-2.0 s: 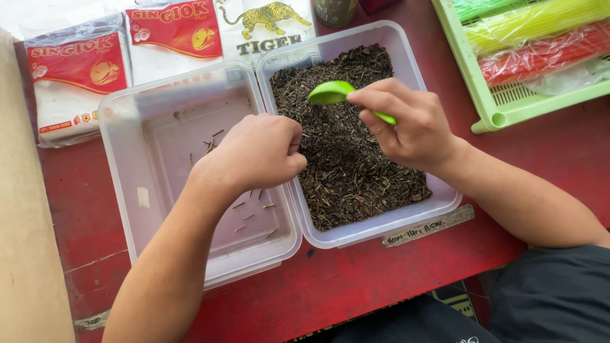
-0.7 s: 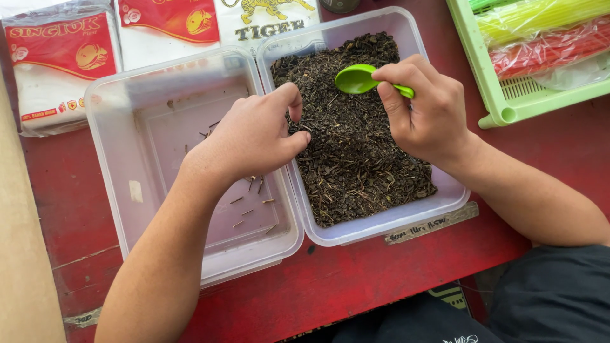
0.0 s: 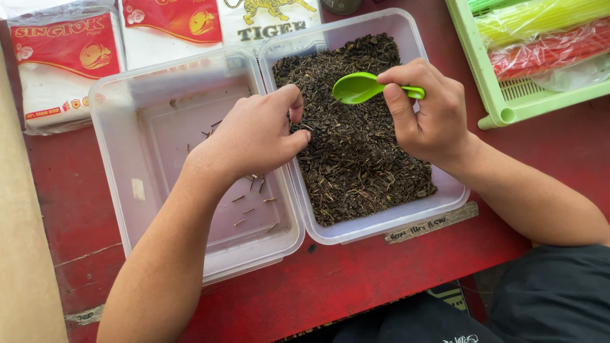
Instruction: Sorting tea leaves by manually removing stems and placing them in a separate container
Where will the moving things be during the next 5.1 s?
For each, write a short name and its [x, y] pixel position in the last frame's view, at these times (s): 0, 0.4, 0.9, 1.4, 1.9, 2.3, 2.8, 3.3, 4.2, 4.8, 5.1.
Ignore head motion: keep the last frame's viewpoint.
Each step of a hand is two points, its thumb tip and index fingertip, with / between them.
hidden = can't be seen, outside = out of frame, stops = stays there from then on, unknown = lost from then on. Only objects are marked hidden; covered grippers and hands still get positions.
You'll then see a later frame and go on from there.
green plastic spoon: [372, 88] [372, 88] [373, 83] [369, 97] [368, 100] [374, 100] [345, 136] [356, 110] [352, 115] [366, 104] [371, 102]
small brown tea stem: hidden hidden [333, 109] [334, 123] [315, 127] hidden hidden hidden hidden hidden hidden
left hand: [301, 134]/[293, 122] [297, 133]/[293, 123] [295, 128]/[295, 125] [333, 123]/[302, 135] [312, 131]/[300, 141] [269, 150]/[243, 158] [298, 134]/[276, 140] [292, 134]/[278, 139] stops
right hand: [390, 86]/[384, 81] [391, 75]/[381, 77] [392, 59]/[383, 69] [389, 78]/[380, 82] [390, 87]/[380, 88] [393, 115]/[386, 104] [364, 158]/[345, 152] [376, 132]/[359, 114] [368, 120]/[357, 114] [385, 87]/[373, 95] [392, 85]/[379, 90]

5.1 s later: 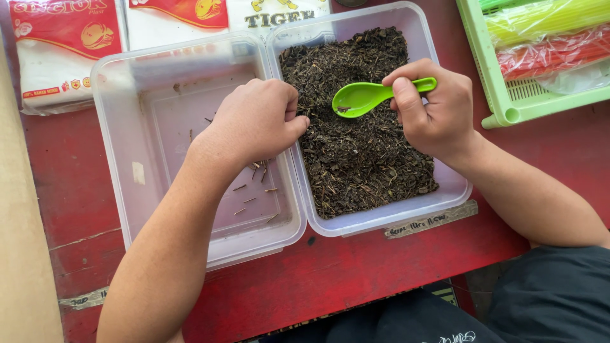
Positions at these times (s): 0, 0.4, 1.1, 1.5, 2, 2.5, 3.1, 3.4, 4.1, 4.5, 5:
green plastic spoon: [378, 94] [384, 87] [384, 89] [380, 92] [377, 98] [377, 104] [387, 91] [391, 85] [393, 82] [390, 83] [395, 75]
small brown tea stem: [343, 110] [346, 100] [348, 100] [342, 105] [337, 116] [333, 117] [326, 105] [327, 111] hidden hidden hidden
left hand: [298, 120]/[283, 126] [299, 122]/[280, 127] [298, 122]/[281, 127] [299, 123]/[283, 127] [325, 109]/[304, 114] [330, 115]/[319, 122] [322, 108]/[319, 118] [320, 111]/[320, 119] [252, 111]/[232, 131] [251, 137]/[254, 131] [259, 160]/[242, 153]
right hand: [400, 78]/[387, 83] [407, 71]/[392, 77] [407, 77]/[394, 76] [401, 78]/[389, 81] [398, 83]/[386, 87] [398, 86]/[385, 93] [413, 85]/[400, 83] [419, 81]/[407, 79] [422, 74]/[410, 73] [417, 75]/[408, 74] [419, 70]/[409, 67]

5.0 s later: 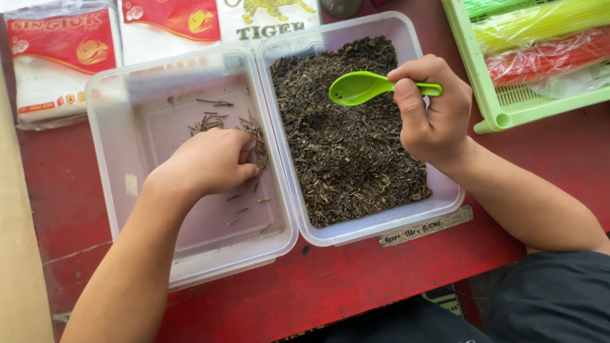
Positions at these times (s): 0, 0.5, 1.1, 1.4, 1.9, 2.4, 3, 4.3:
green plastic spoon: [379, 86] [375, 83] [391, 76] [400, 82] [396, 83] [391, 88] [399, 87] [402, 93]
left hand: [251, 172]/[234, 165] [279, 137]/[271, 140] [323, 135]/[304, 141] [324, 136]/[307, 137] [323, 134]/[307, 137] [323, 134]/[308, 137] stops
right hand: [402, 81]/[393, 78] [397, 72]/[384, 71] [408, 59]/[399, 64] [419, 67]/[406, 72] [412, 66]/[402, 74] [405, 68]/[398, 81] [418, 65]/[404, 76] [422, 77]/[408, 86]

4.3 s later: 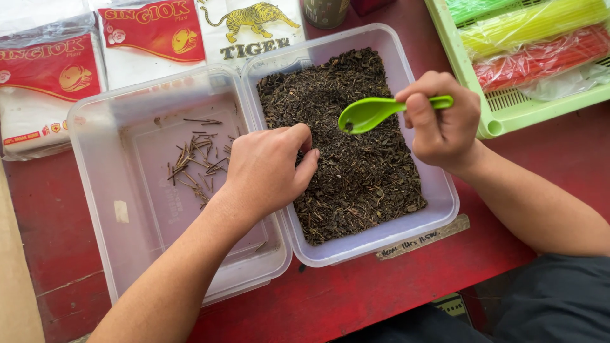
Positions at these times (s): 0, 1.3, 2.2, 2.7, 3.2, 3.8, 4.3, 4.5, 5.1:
green plastic spoon: [390, 108] [364, 99] [368, 82] [353, 126] [377, 94] [364, 114] [381, 93] [363, 106] [370, 93]
left hand: [314, 152]/[301, 153] [310, 148]/[305, 154] [300, 137]/[295, 146] [298, 130]/[294, 138] [298, 129]/[296, 137] [297, 129]/[292, 134] [294, 130]/[290, 135] [294, 130]/[290, 135] [286, 123]/[281, 135]
right hand: [409, 93]/[396, 100] [391, 113]/[374, 95] [379, 101]/[375, 73] [362, 148]/[349, 128] [388, 106]/[382, 89] [366, 104]/[362, 113] [376, 93]/[387, 95] [364, 96]/[369, 105] [367, 99]/[385, 101]

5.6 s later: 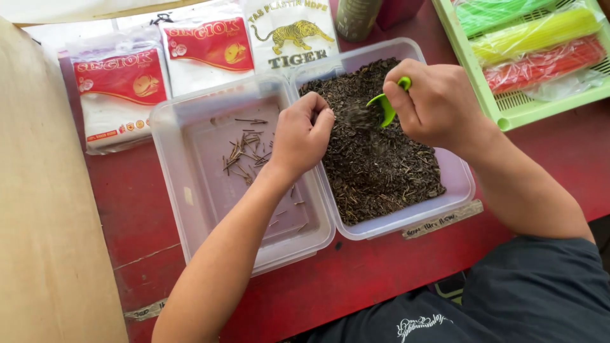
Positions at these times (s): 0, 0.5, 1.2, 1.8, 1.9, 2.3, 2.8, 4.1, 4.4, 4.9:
green plastic spoon: [389, 99] [422, 88] [408, 90] [414, 91] [411, 94] [409, 97] [411, 98] [393, 100] [392, 104] [393, 108]
small brown tea stem: hidden hidden hidden hidden hidden hidden [384, 126] [363, 130] [363, 135] [364, 138]
left hand: [326, 110]/[323, 122] [334, 113]/[334, 120] [335, 116]/[330, 126] [335, 116]/[330, 126] [335, 116]/[330, 126] [336, 117]/[331, 126] [336, 119]/[332, 127] [344, 120]/[336, 135] [339, 140]/[320, 156] [286, 142]/[268, 155]
right hand: [386, 84]/[392, 90] [433, 92]/[427, 82] [416, 77]/[417, 84] [421, 83]/[423, 84] [417, 87]/[419, 87] [414, 79]/[416, 84] [417, 71]/[415, 84] [401, 69]/[398, 85] [400, 75]/[397, 90] [403, 79]/[399, 93]

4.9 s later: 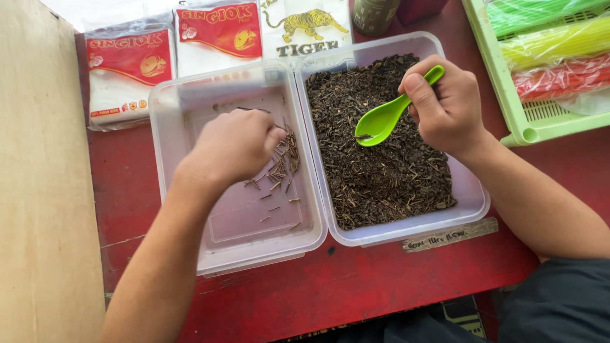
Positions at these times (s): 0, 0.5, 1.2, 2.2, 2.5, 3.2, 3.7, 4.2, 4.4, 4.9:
green plastic spoon: [397, 107] [401, 106] [401, 93] [410, 74] [409, 69] [402, 112] [404, 99] [412, 86] [409, 108] [394, 122]
small brown tea stem: [363, 137] [366, 138] [354, 113] hidden hidden hidden hidden hidden hidden hidden
left hand: [280, 134]/[261, 146] [368, 138]/[345, 148] [350, 116]/[347, 124] [298, 136]/[297, 139] [333, 137]/[325, 138] [335, 131]/[329, 128] [328, 108]/[327, 114] [336, 115]/[336, 118] [340, 128]/[333, 125] [342, 135]/[330, 129]
right hand: [409, 74]/[405, 90] [414, 74]/[407, 90] [419, 88]/[404, 88] [433, 76]/[417, 71] [422, 56]/[413, 57] [395, 88]/[405, 105] [411, 78]/[406, 91] [418, 78]/[421, 82] [421, 82]/[419, 92] [401, 101]/[403, 108]

